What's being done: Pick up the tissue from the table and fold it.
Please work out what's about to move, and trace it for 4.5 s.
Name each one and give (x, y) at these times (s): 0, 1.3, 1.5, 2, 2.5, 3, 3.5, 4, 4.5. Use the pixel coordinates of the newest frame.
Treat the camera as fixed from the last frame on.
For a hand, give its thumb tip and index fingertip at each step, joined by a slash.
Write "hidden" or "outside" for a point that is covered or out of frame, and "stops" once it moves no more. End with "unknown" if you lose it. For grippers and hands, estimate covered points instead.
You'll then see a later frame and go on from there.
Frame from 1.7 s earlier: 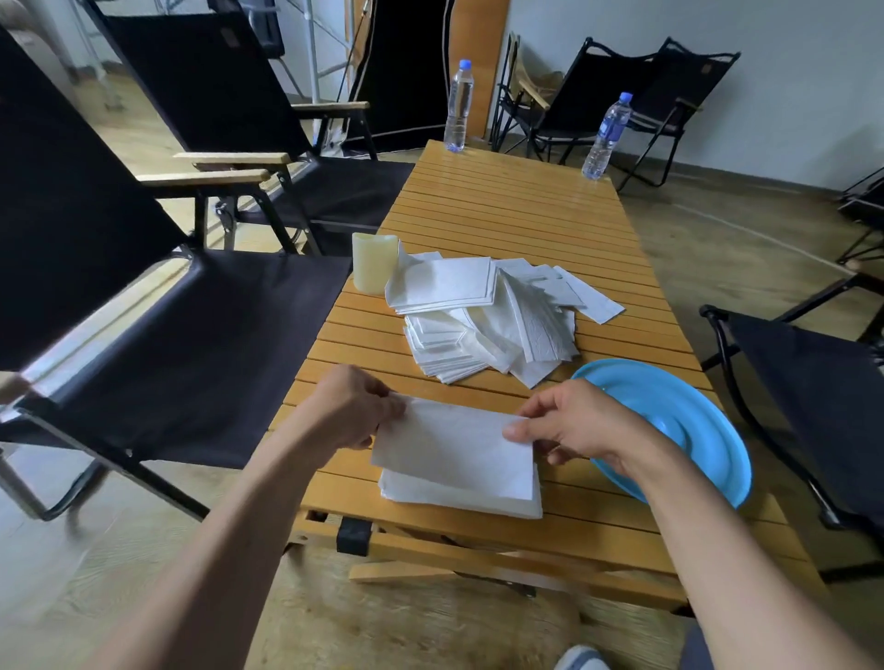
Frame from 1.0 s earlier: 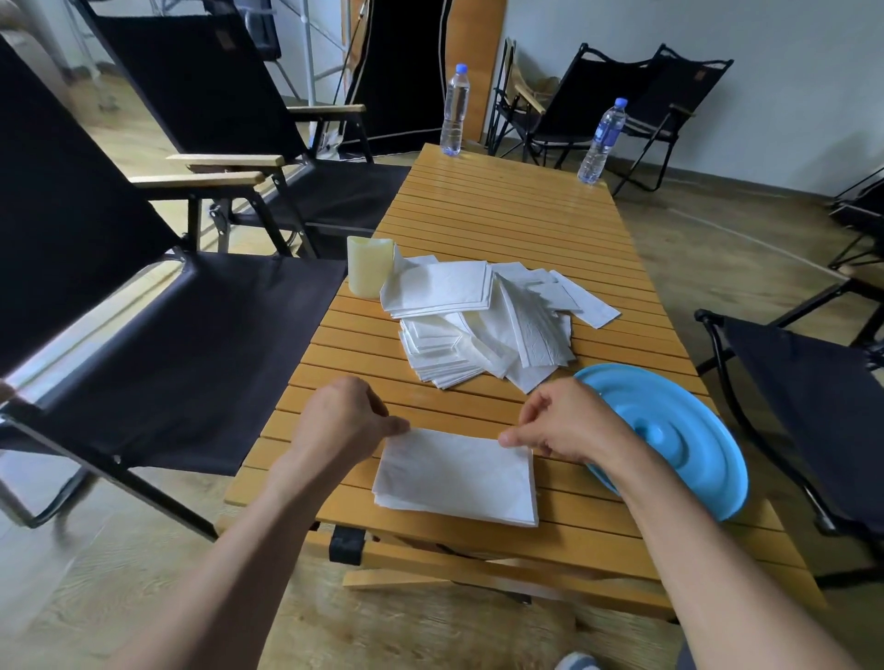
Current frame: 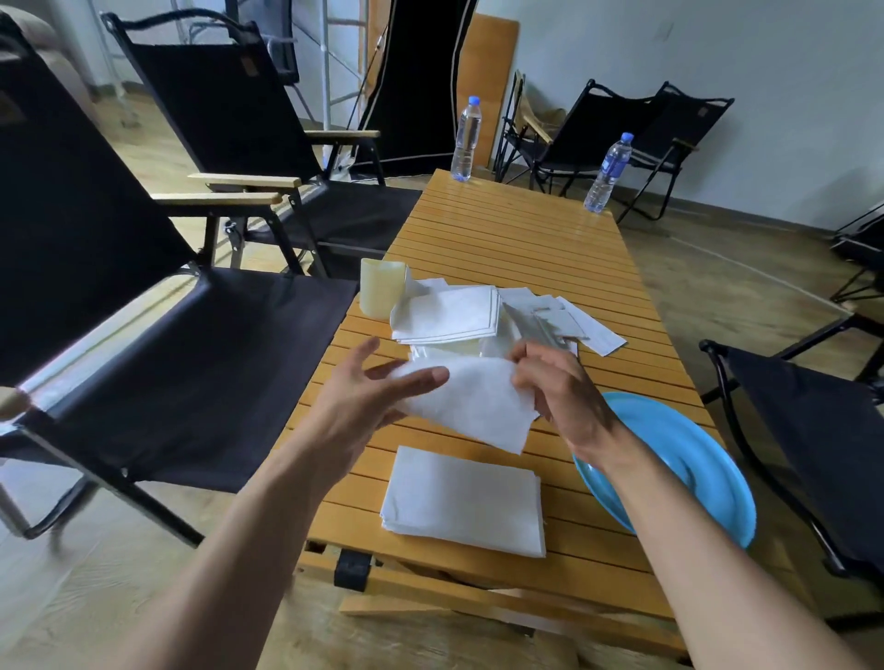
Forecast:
white tissue: (467, 399) (463, 496) (463, 498) (454, 499) (454, 499) (454, 499) hidden hidden hidden
white tissue: hidden hidden hidden hidden (535, 354) (470, 429) (455, 498) stops
left hand: (446, 376)/(386, 337) (420, 453)/(400, 435) (424, 452)/(391, 437) (417, 448)/(385, 433) (440, 403)/(420, 383) (450, 408)/(438, 392) (413, 455)/(400, 436) (417, 444)/(393, 428) (425, 405)/(408, 397)
right hand: (509, 376)/(513, 382) (517, 487)/(532, 474) (516, 492)/(539, 485) (531, 435)/(547, 429) (556, 371)/(550, 361) (521, 404)/(508, 404) (505, 489)/(522, 490) (508, 448)/(537, 455) (571, 369)/(564, 363)

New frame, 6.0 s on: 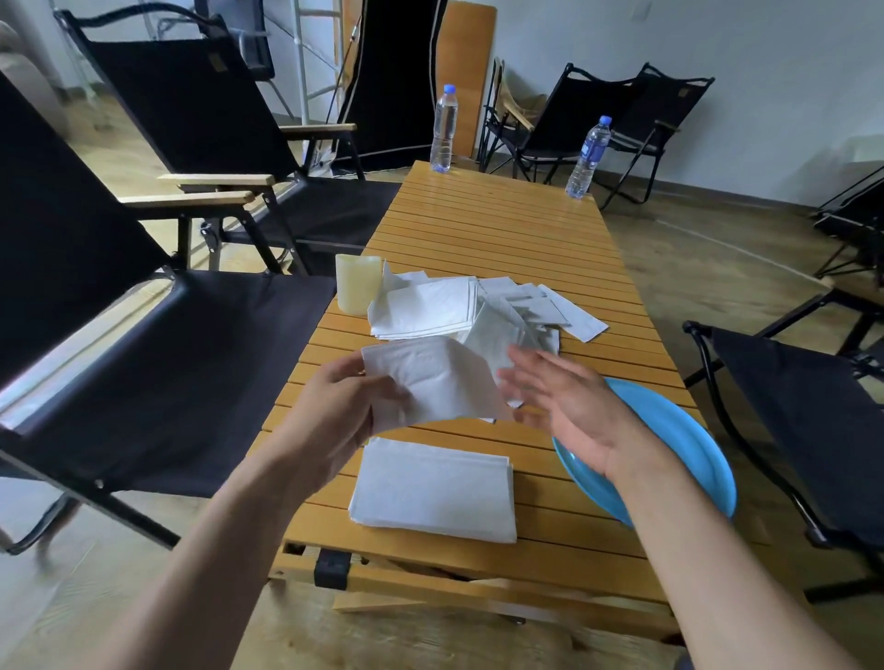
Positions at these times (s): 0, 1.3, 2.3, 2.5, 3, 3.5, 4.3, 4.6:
white tissue: (435, 381) (428, 511) (428, 511) (428, 511) hidden hidden hidden hidden
white tissue: (497, 338) (482, 353) (440, 427) (433, 469) (434, 490) (434, 491) (436, 491) (440, 503)
left hand: (403, 397)/(421, 366) (389, 409)/(368, 416) (421, 403)/(413, 395) (414, 428)/(401, 419) (388, 454)/(376, 433) (384, 448)/(367, 435) (411, 478)/(414, 440) (421, 490)/(426, 458)
right hand: (508, 358)/(504, 353) (456, 394)/(459, 389) (499, 366)/(480, 376) (478, 432)/(483, 421) (480, 469)/(501, 455) (482, 476)/(501, 458) (471, 465)/(501, 440) (522, 378)/(530, 355)

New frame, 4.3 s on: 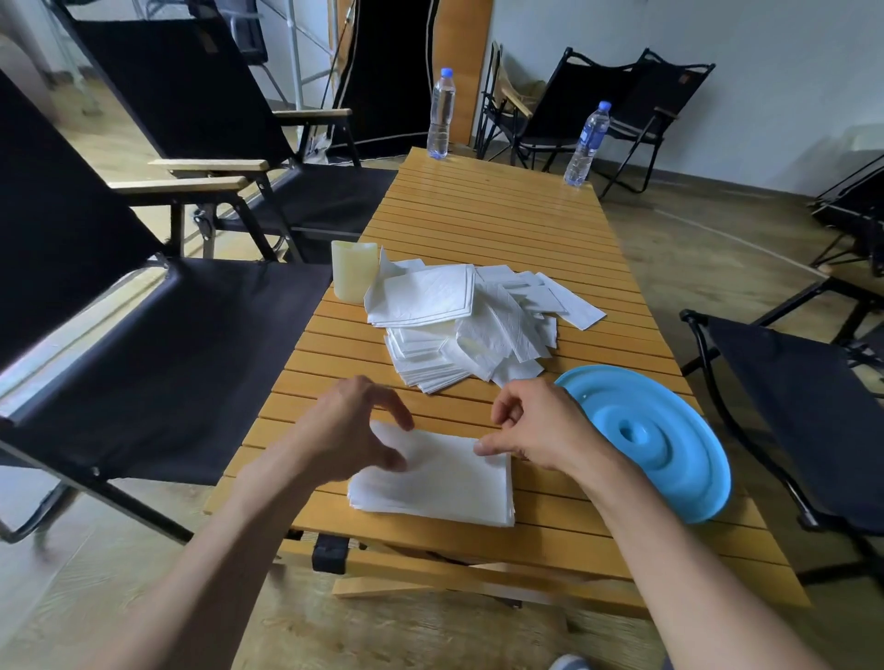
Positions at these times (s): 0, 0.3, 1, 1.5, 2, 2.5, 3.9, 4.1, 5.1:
white tissue: hidden hidden (452, 408) (448, 446) (436, 473) (438, 474) (438, 474) (438, 474) hidden
white tissue: hidden hidden hidden hidden hidden hidden (432, 375) (419, 342) (436, 471)
left hand: (409, 464)/(412, 426) (418, 476)/(424, 444) (441, 417)/(438, 343) (401, 425)/(398, 406) (382, 436)/(372, 417) (417, 456)/(418, 440) (396, 411)/(398, 384) (398, 389)/(350, 331) (395, 426)/(371, 421)
right hand: (468, 451)/(498, 426) (520, 365)/(528, 342) (486, 382)/(488, 396) (493, 436)/(494, 432) (479, 469)/(513, 472) (491, 357)/(495, 326) (485, 352)/(484, 348) (484, 328)/(481, 325) (494, 459)/(509, 445)

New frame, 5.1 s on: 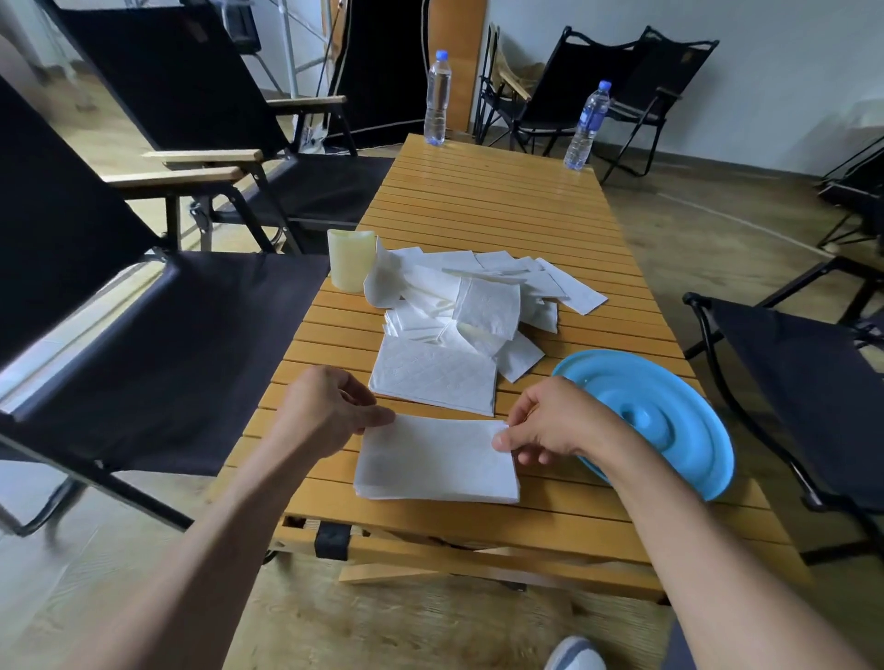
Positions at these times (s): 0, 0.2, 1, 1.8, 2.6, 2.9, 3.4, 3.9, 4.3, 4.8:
white tissue: (434, 373) (434, 373) (434, 374) (435, 406) (436, 460) (436, 460) (436, 460) hidden hidden hidden
white tissue: hidden hidden hidden hidden (435, 377) (432, 374) (440, 377) (437, 457) stops
left hand: (395, 414)/(371, 409) (395, 418)/(371, 413) (390, 379)/(394, 366) (395, 378)/(389, 369) (380, 381)/(366, 375) (399, 397)/(403, 378) (401, 350)/(411, 354) (385, 423)/(375, 412) (392, 421)/(373, 399) (412, 355)/(393, 327)
right hand: (495, 445)/(510, 430) (491, 445)/(511, 433) (480, 386)/(488, 400) (487, 404)/(487, 397) (477, 388)/(480, 375) (477, 393)/(474, 404) (472, 354)/(472, 356) (493, 432)/(488, 420) (475, 365)/(493, 349) (441, 306)/(451, 288)

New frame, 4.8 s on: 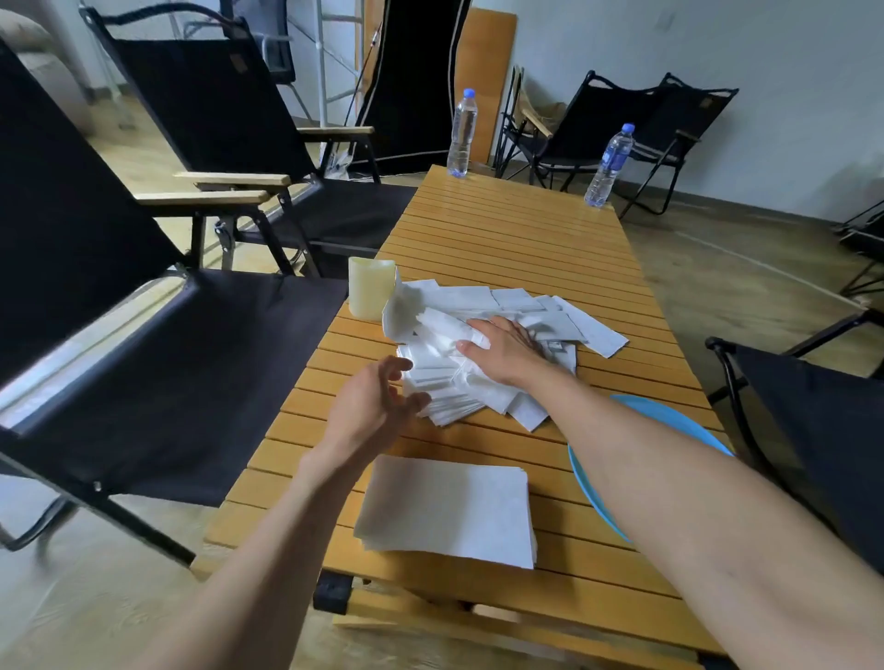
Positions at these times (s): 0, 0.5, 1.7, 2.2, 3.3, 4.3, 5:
white tissue: hidden hidden (460, 419) (452, 502) (448, 513) (448, 513) hidden
white tissue: hidden hidden hidden hidden (497, 395) (467, 386) (467, 527)
loose pile of white tissues: (481, 348) (467, 370) stops
left hand: (427, 392)/(409, 360) (406, 416)/(408, 387) (428, 399)/(404, 369) (402, 452)/(378, 433) (430, 405)/(411, 353) (394, 362)/(414, 362) (398, 471)/(379, 476)
right hand: (458, 340)/(469, 321) (454, 366)/(477, 329) (513, 390)/(507, 389) (502, 486)/(518, 467) (487, 396)/(492, 393) (493, 388)/(494, 364) (500, 508)/(522, 481)

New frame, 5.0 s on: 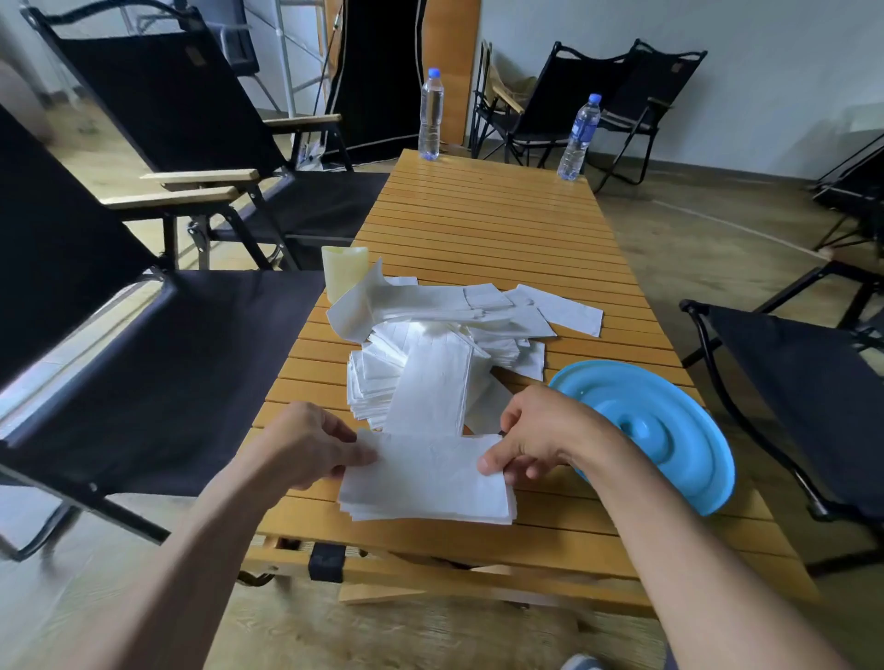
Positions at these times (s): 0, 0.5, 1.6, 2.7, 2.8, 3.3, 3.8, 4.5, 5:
white tissue: (431, 385) (445, 372) (418, 439) (421, 492) stops
white tissue: hidden hidden (432, 348) (432, 348) (432, 348) (418, 352) (451, 401) (448, 417) (459, 372)
left hand: (380, 446)/(363, 452) (384, 458)/(355, 438) (380, 401)/(380, 405) (371, 453)/(368, 443) (379, 432)/(370, 426) (388, 387)/(385, 384) (417, 399)/(397, 316) (383, 423)/(366, 404) (381, 389)/(369, 384)
right hand: (479, 471)/(500, 446) (458, 351)/(467, 346) (451, 421)/(451, 388) (476, 447)/(491, 428) (473, 386)/(487, 376) (445, 364)/(443, 369) (489, 340)/(485, 359) (502, 361)/(493, 364) (534, 318)/(515, 320)

